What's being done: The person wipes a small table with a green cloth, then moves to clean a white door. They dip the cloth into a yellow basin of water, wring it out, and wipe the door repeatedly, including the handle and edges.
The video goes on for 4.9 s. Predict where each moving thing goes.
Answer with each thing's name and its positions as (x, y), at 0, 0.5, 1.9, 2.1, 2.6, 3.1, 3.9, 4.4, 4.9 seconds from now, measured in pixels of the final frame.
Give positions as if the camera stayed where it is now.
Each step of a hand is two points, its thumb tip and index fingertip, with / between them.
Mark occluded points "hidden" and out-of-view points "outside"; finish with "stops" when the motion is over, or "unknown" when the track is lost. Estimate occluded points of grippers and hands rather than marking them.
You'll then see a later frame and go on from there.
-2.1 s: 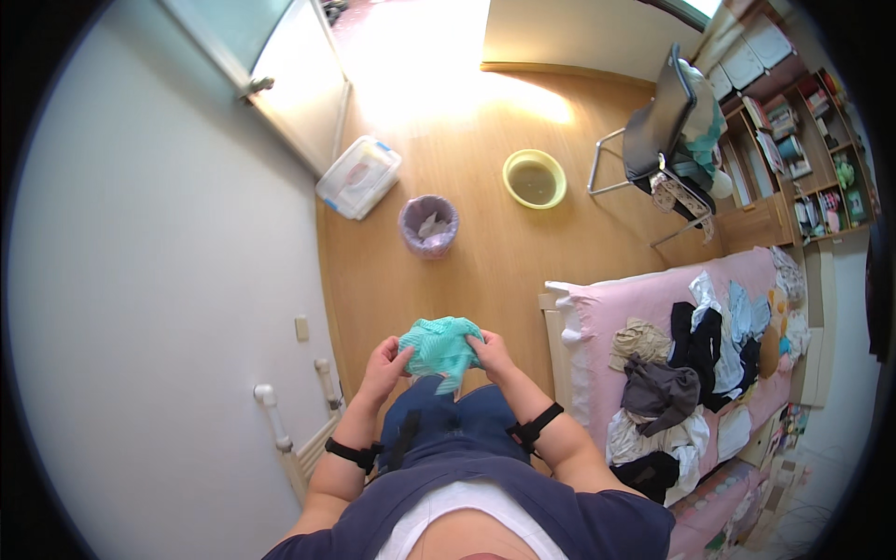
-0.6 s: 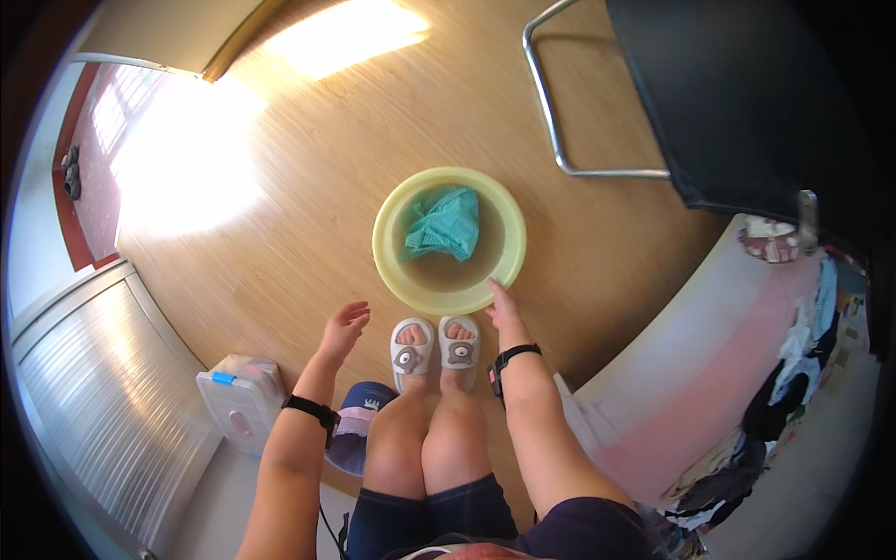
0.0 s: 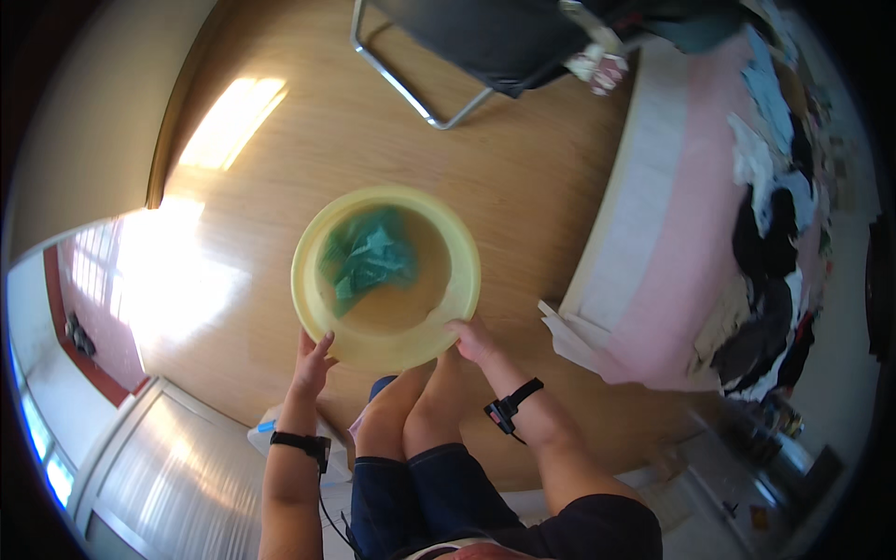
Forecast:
yellow plastic basin: (385, 277) (592, 446) (662, 506) (673, 498) (695, 477) (701, 467) (749, 445) (752, 439) (752, 438)
smartphone: hidden hidden (744, 349) (744, 353) (754, 366) (776, 377) (791, 402) hidden hidden
left hand: (332, 336)/(327, 319) (485, 494)/(509, 437) (745, 345)/(753, 339) (743, 347)/(755, 337) (751, 353)/(755, 348) (760, 374)/(765, 372) (757, 430)/(756, 425) (758, 430)/(756, 424) (754, 438)/(753, 430)
right hand: (446, 323)/(440, 308) (553, 487)/(556, 461) (665, 520)/(657, 513) (676, 513)/(667, 507) (688, 496)/(683, 491) (692, 493)/(687, 487) (734, 468)/(732, 462) (723, 496)/(720, 495) (733, 510)/(729, 518)

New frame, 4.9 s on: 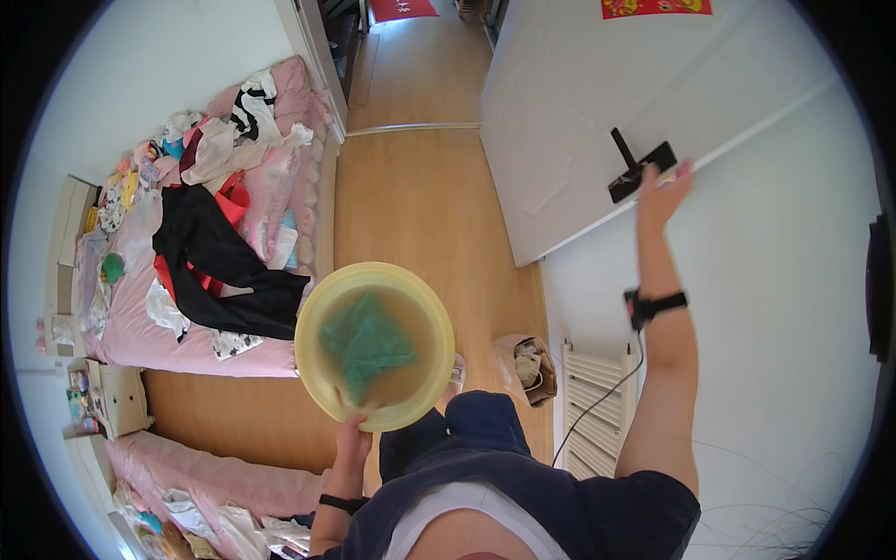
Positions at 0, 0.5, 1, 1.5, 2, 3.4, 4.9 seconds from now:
green cloth: (365, 343) (405, 334) (434, 349) (436, 352) (429, 353) hidden (474, 360)
yellow plastic basin: (374, 346) (409, 312) (443, 313) (452, 313) stops
white door with red decoration: (609, 105) (573, 254) stops
left hand: (363, 416)/(355, 395) (363, 349)/(366, 333) (407, 321)/(409, 312) (420, 317)/(424, 310) (422, 307)/(425, 287) (457, 329)/(448, 331) (458, 298)/(466, 300)
right hand: (644, 169)/(676, 164) (411, 312)/(411, 298) (450, 317)/(450, 316) (452, 324)/(460, 322) (447, 323)/(450, 319) (457, 318)/(458, 318) (509, 317)/(507, 315)

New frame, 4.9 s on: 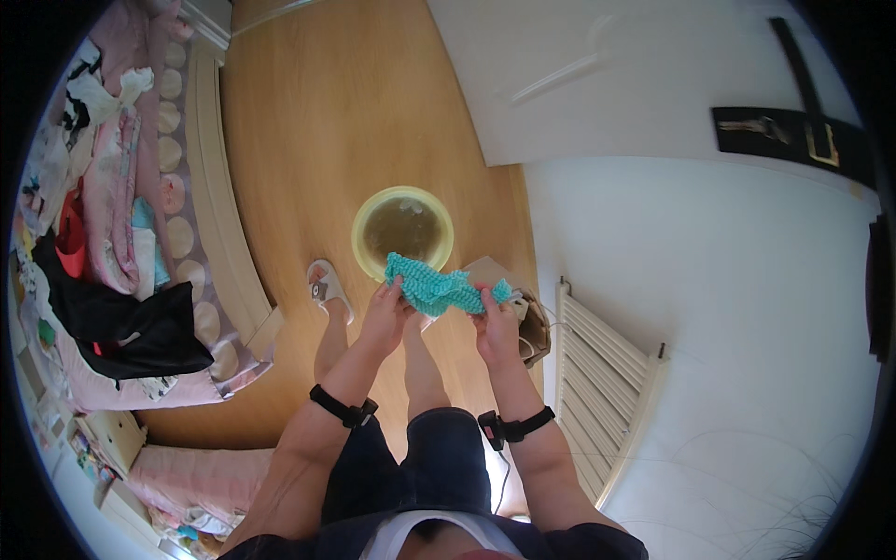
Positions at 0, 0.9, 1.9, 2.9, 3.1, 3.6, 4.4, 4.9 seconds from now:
green cloth: (441, 288) (557, 332) (422, 377) hidden hidden (842, 197) (837, 162) (857, 179)
left hand: (398, 275)/(413, 271) (453, 284)/(477, 252) (351, 153)/(381, 162) unknown
right hand: (486, 292)/(482, 285) (634, 439)/(651, 419) (454, 525)/(531, 520) unknown

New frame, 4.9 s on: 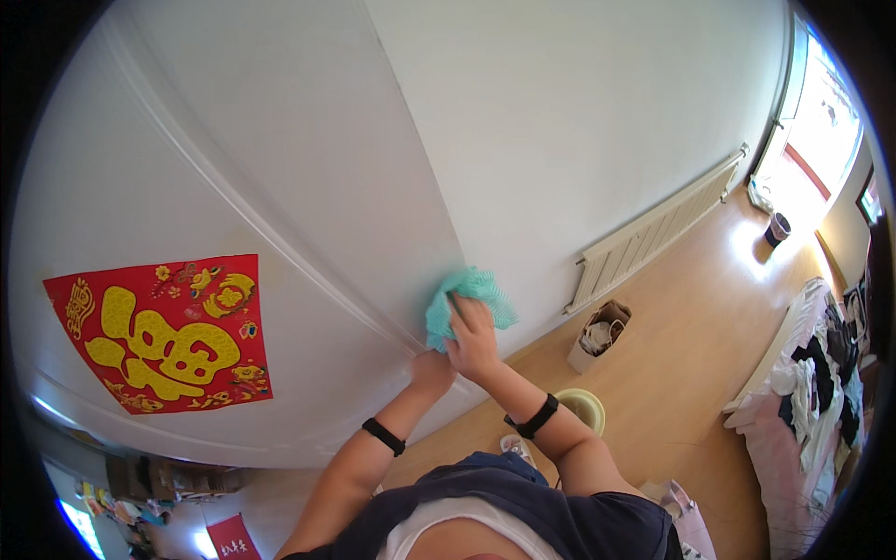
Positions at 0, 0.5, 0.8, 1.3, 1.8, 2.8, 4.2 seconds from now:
green cloth: (466, 301) (440, 284) (357, 68) (358, 122) (237, 96) hidden hidden
white door with red decoration: (224, 308) (216, 300) (213, 293) (198, 281) stops
left hand: (456, 357)/(448, 355) (462, 350)/(454, 343) (469, 345)/(459, 344) (416, 382)/(414, 357) (286, 399)/(265, 381) (232, 441)/(201, 443) (249, 476)/(215, 464)
right hand: (449, 334)/(448, 302) (400, 304)/(401, 270) (299, 133)/(318, 72) (328, 157)/(313, 97) (228, 156)/(191, 100) unknown

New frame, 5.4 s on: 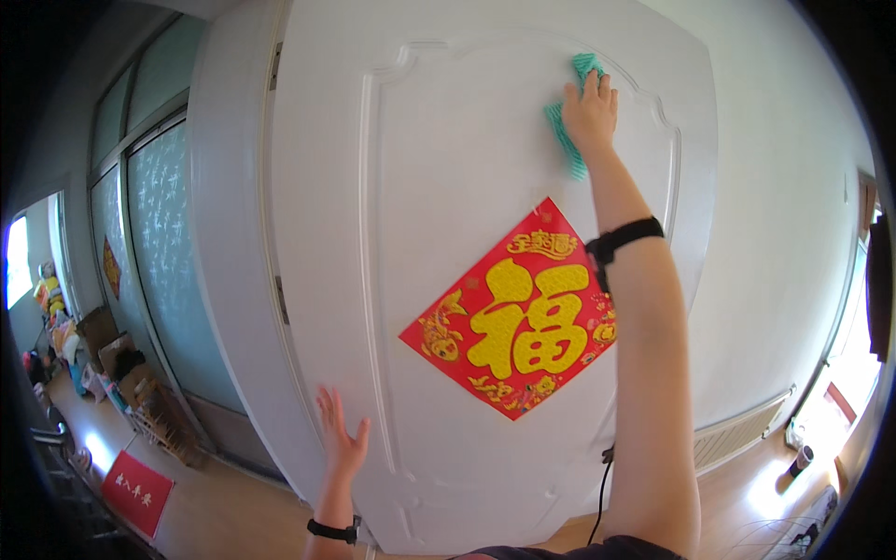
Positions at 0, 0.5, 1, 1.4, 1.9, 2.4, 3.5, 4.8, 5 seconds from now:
green cloth: (574, 112) (408, 153) (388, 283) (361, 122) (335, 108) (326, 192) (378, 441) (520, 443) (455, 435)
left hand: (371, 422)/(334, 391) (375, 432)/(341, 393) (366, 441)/(344, 401) (362, 443)/(351, 409) (327, 451)/(322, 429) (325, 455)/(323, 437) (299, 470)/(301, 457) (328, 437)/(318, 404) (328, 434)/(316, 401)
right hand: (573, 81)/(584, 63) (376, 176)/(370, 128) (372, 323)/(346, 284) (322, 166)/(320, 117) (303, 159)/(286, 113) (325, 231)/(297, 192) (375, 467)/(341, 442) (470, 440)/(506, 438) (441, 449)/(471, 434)

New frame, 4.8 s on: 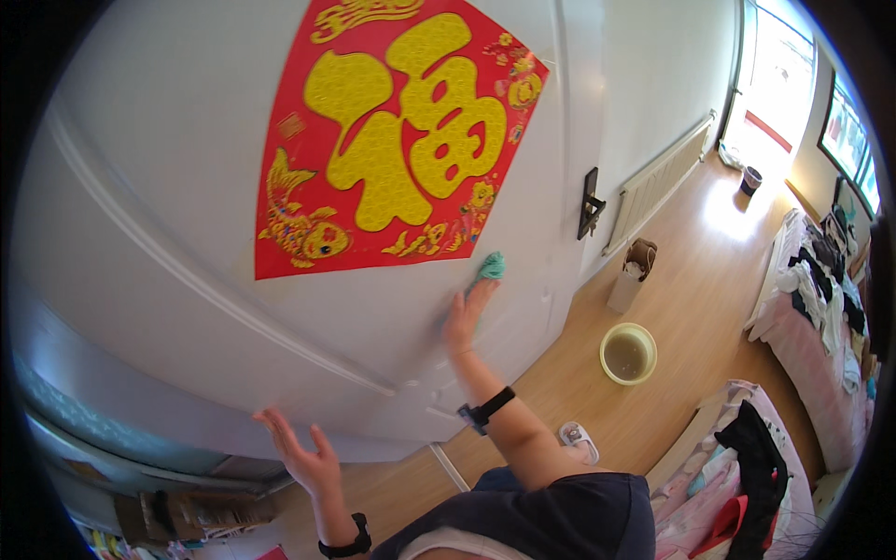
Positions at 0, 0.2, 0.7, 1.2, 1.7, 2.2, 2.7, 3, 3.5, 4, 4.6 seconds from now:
green cloth: (489, 273) (416, 312) (549, 72) (593, 111) outside hidden hidden hidden hidden hidden hidden
left hand: (309, 427)/(270, 409) (307, 423)/(266, 408) (332, 389)/(279, 385) (335, 364)/(289, 359) (344, 356)/(293, 360) (353, 357)/(304, 358) (310, 369)/(258, 378) (312, 369)/(262, 381) (324, 371)/(272, 381) (335, 399)/(287, 396) (333, 465)/(291, 458)
right hand: (435, 305)/(470, 276) (414, 337)/(430, 299) (531, 119)/(556, 90) (567, 142)/(590, 122) outside unknown

